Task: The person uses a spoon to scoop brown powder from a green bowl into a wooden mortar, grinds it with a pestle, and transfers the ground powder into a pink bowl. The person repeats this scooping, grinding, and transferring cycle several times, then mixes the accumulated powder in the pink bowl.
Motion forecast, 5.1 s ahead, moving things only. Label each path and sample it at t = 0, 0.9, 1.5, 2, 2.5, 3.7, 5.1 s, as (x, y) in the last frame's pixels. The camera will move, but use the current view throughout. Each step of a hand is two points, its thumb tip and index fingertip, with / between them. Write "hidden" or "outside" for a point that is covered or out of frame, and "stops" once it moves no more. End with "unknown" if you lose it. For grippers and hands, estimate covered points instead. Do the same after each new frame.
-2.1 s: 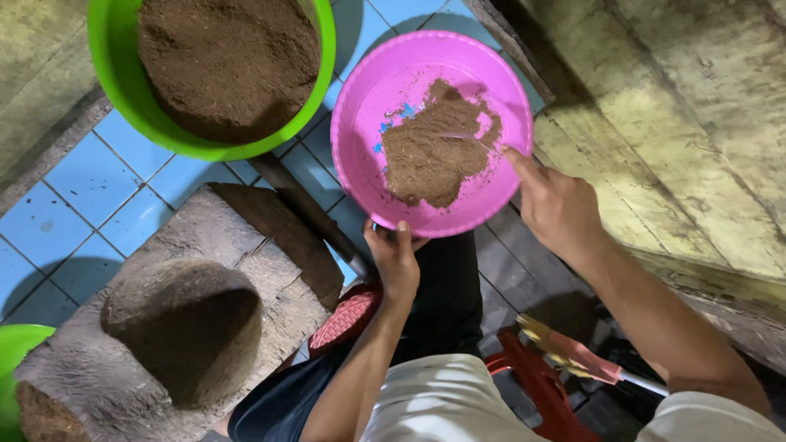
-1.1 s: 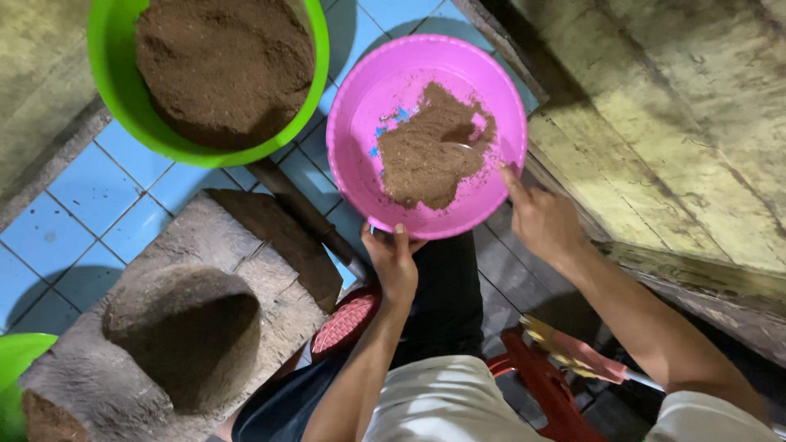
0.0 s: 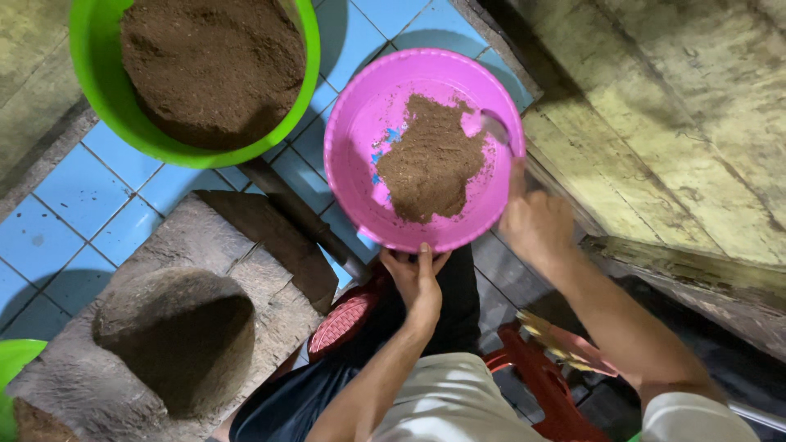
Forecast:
metal spoon: (508, 144) (488, 128) (474, 144) (463, 147) (453, 99) (460, 137) (463, 158)
left hand: (423, 244)/(388, 235) (408, 240)/(377, 230) (405, 239)/(374, 227) (399, 235)/(371, 223) stops
right hand: (514, 204)/(513, 159) (511, 188)/(499, 143) (502, 194)/(482, 159) (495, 195)/(473, 161) (487, 123)/(461, 100) (492, 170)/(471, 145) (502, 185)/(472, 162)

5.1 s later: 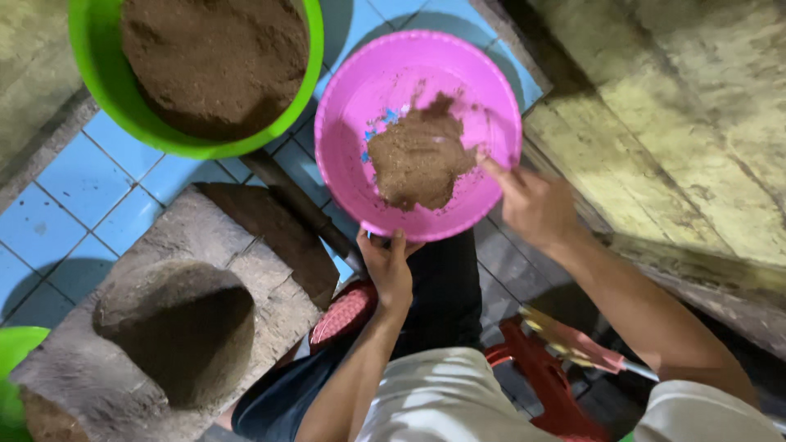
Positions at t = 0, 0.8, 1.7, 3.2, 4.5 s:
metal spoon: (467, 152) (479, 156) (471, 160) (451, 180) (429, 200)
right hand: (506, 181)/(476, 157) (524, 185)/(496, 165) (527, 182)/(497, 171) (502, 200)/(468, 186) (477, 230)/(447, 209)

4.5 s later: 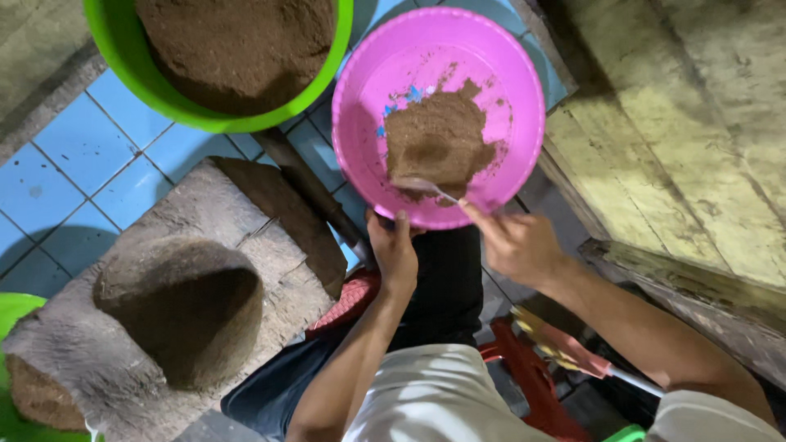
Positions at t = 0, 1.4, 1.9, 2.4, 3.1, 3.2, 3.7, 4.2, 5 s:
metal spoon: (447, 195) (445, 177) (446, 163) (463, 153) (467, 142) (469, 134) (480, 130) (501, 110) (459, 118)
right hand: (493, 230)/(465, 205) (487, 209)/(461, 188) (490, 196)/(461, 174) (503, 186)/(478, 167) (501, 176)/(479, 156) (504, 173)/(482, 150) (510, 166)/(491, 141) (530, 146)/(512, 123) (495, 136)/(463, 126)

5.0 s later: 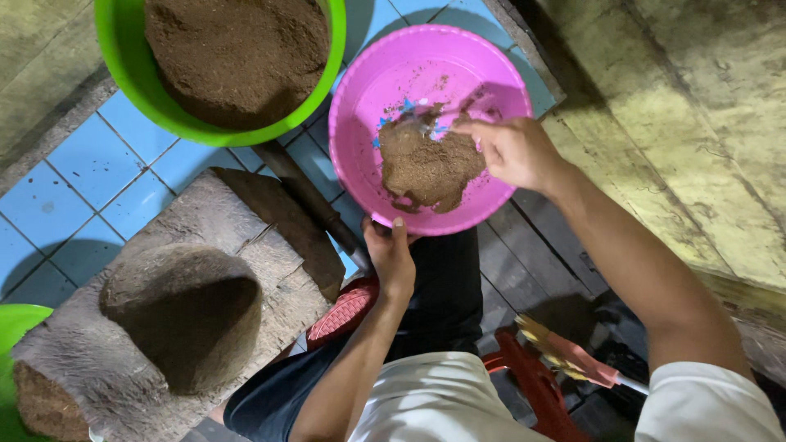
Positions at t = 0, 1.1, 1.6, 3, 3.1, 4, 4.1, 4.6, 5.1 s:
metal spoon: (452, 126) (468, 195) (487, 146) (465, 129) (465, 146) (465, 110) (464, 133) (450, 73) (457, 90)
right hand: (487, 142)/(456, 134) (515, 206)/(486, 201) (530, 169)/(505, 158) (507, 151)/(484, 139) (510, 161)/(484, 154) (500, 126)/(480, 120) (499, 147)/(480, 142) (491, 81)/(466, 74) (501, 82)/(477, 86)

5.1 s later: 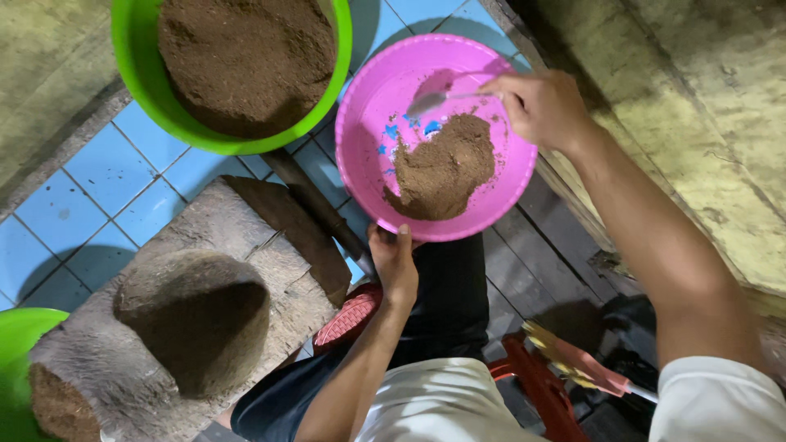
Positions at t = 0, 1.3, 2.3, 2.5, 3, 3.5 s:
metal spoon: (459, 97) (507, 104) (494, 120) (517, 111) (515, 154) (503, 142)
right hand: (503, 89)/(480, 93) (557, 119)/(534, 111) (530, 137)/(509, 130) (557, 136)/(542, 124) (544, 187)/(534, 170) (535, 174)/(520, 149)

